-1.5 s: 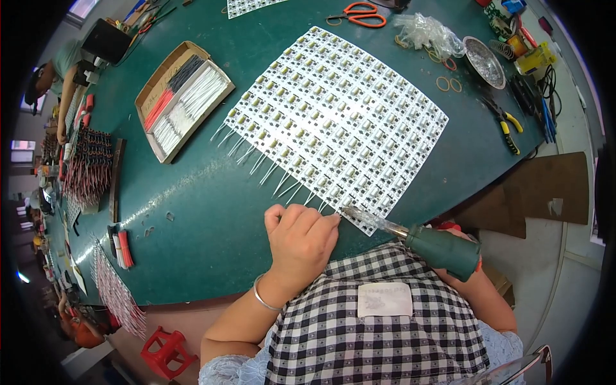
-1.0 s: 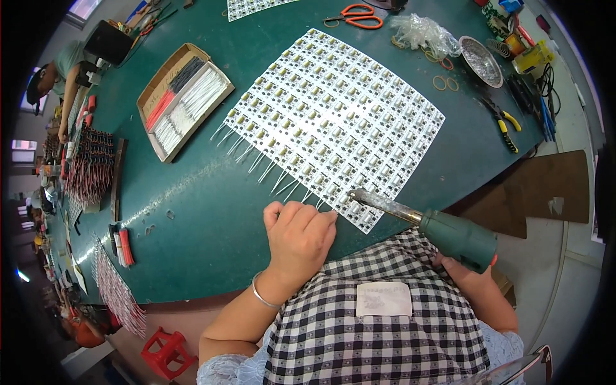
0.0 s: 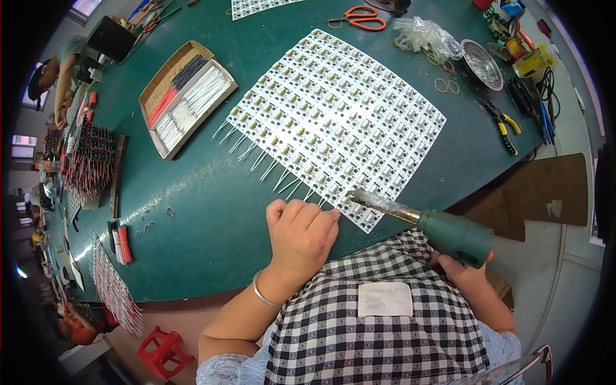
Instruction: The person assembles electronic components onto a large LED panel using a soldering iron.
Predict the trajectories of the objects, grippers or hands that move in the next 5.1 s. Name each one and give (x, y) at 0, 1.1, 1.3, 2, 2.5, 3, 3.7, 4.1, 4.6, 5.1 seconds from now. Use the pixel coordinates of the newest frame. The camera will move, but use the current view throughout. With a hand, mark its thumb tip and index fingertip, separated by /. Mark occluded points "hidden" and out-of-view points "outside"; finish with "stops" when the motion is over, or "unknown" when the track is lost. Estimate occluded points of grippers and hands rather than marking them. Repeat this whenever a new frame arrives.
green soldering gun: (455, 237) (448, 249) (446, 251) (462, 244) (515, 103) (530, 96) (533, 109) (539, 127) (534, 125) (533, 125)
crumpled clear plastic wrap: (414, 33) (414, 33) (414, 33) (414, 33) (414, 33) (414, 33) (414, 33) (414, 33) (429, 37) (452, 24)
left hand: (331, 219)/(332, 219) (338, 229)/(341, 227) (338, 229)/(342, 228) (340, 229)/(344, 229) (338, 229)/(340, 226) (333, 227)/(335, 224) (325, 220)/(327, 217) (421, 14)/(405, 3) (408, 38)/(402, 23) (421, 14)/(440, 7)
right hand: (431, 261)/(437, 228) (434, 271)/(443, 236) (433, 275)/(442, 238) (441, 267)/(451, 231) (515, 123)/(522, 104) (525, 100)/(521, 98) (530, 109)/(522, 108) (534, 134)/(526, 130) (532, 133)/(522, 126) (529, 133)/(519, 125)

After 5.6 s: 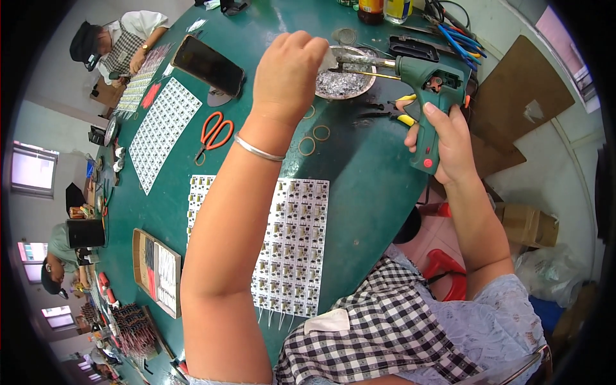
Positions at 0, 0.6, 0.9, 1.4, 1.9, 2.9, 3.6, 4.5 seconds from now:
green soldering gun: (431, 80) (446, 82) (433, 83) (433, 80) (434, 93) (457, 92) (366, 111) (298, 145)
crumpled clear plastic wrap: (326, 60) (239, 70) (294, 62) (334, 55) (327, 64) (279, 75) stops
left hand: (309, 58)/(318, 49) (242, 70)/(231, 65) (284, 66)/(281, 57) (309, 58)/(322, 55) (323, 63)/(315, 62) (227, 167)/(217, 152) (170, 288)/(167, 287) (174, 301)/(174, 297)
right hand: (430, 102)/(417, 94) (445, 97)/(424, 93) (442, 97)/(415, 94) (437, 97)/(416, 96) (443, 106)/(414, 104) (449, 115)/(435, 93) (365, 152)/(353, 118) (307, 194)/(301, 157)

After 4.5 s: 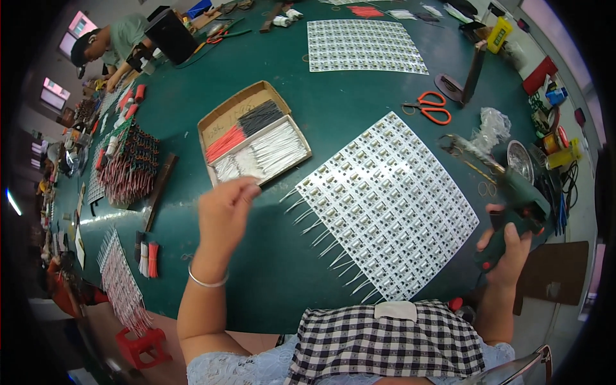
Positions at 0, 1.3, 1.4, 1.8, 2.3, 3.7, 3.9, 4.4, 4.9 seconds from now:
green soldering gun: (522, 198) (495, 192) (499, 212) (480, 325) (463, 337) (461, 345) (468, 346) (455, 343) (458, 347)
small bunch of short white wires: hidden (307, 249) (307, 256) (363, 299) (383, 303) (384, 299) (386, 304) stops
left hand: (252, 189)/(256, 184) (310, 248)/(318, 244) (311, 257)/(319, 251) (351, 293)/(362, 291) (371, 304)/(376, 303) (372, 302)/(379, 300) (372, 305)/(380, 303) (376, 309)/(382, 307) (376, 308)/(383, 306)
right hand: (507, 225)/(506, 200) (483, 229)/(469, 193) (485, 248)/(474, 211) (454, 339)/(456, 314) (441, 342)/(443, 332) (441, 349)/(448, 331) (444, 352)/(446, 340) (438, 354)/(442, 338) (437, 352)/(441, 338)

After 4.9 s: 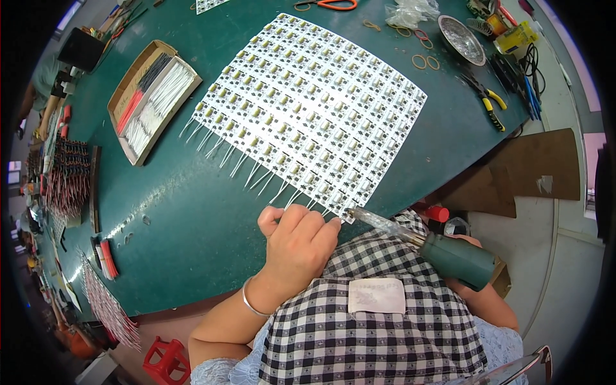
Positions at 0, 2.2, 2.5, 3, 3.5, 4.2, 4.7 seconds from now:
green soldering gun: (457, 260) (457, 257) (482, 198) (453, 18) outside (323, 46) (305, 75)
small bunch of short white wires: (343, 219) (344, 224) (318, 223) (187, 111) hidden hidden hidden
left hand: (328, 230)/(335, 224) (333, 233)/(338, 230) (299, 221)/(304, 219) (183, 117)/(181, 113) (196, 117)/(197, 110) (203, 115)/(204, 110) (204, 118)/(205, 112)
right hand: (433, 272)/(431, 252) (434, 267)/(431, 254) (469, 222)/(452, 187) (456, 41)/(432, 26) outside (316, 74)/(307, 54) (302, 108)/(295, 92)

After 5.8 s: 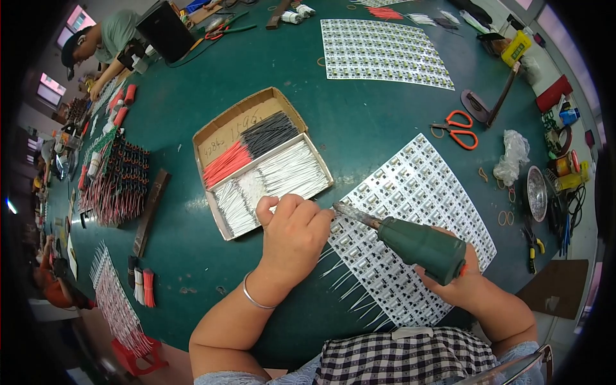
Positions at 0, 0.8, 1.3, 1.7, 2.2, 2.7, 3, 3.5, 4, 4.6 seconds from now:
green soldering gun: (423, 247) (445, 243) (431, 257) (426, 258) (423, 260) (427, 256) (449, 248) (458, 253) (436, 262) (430, 262)
right hand: (418, 272)/(415, 245) (424, 275)/(424, 254) (415, 285)/(421, 245) (414, 285)/(419, 243) (413, 284)/(416, 247) (413, 282)/(415, 250) (425, 277)/(427, 252) (436, 282)/(436, 257) (420, 291)/(421, 265) (417, 291)/(425, 253)

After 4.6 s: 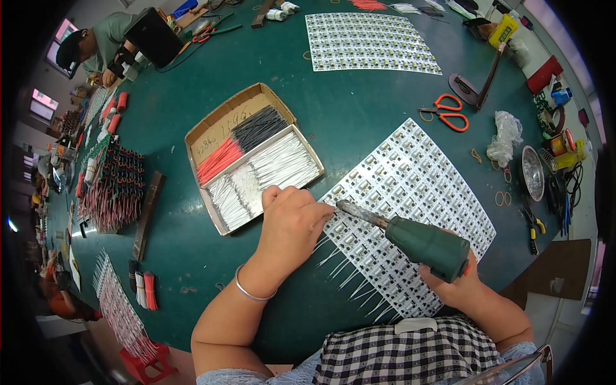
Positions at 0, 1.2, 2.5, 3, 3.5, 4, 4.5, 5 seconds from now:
green soldering gun: (428, 246) (434, 254) (440, 262) (438, 261) (455, 251) (479, 236) (473, 237) (471, 237)
left hand: (325, 216)/(329, 212) (326, 223)/(331, 221) (328, 229)/(335, 224) (329, 228)/(334, 225) (328, 227)/(332, 224) (220, 195)/(212, 193) (228, 195)/(222, 192) (223, 191)/(221, 187)
right hand: (417, 276)/(422, 237) (419, 281)/(422, 243) (423, 288)/(429, 252) (423, 288)/(427, 256) (436, 279)/(435, 255) (463, 262)/(464, 235) (457, 263)/(456, 236) (458, 263)/(455, 237)

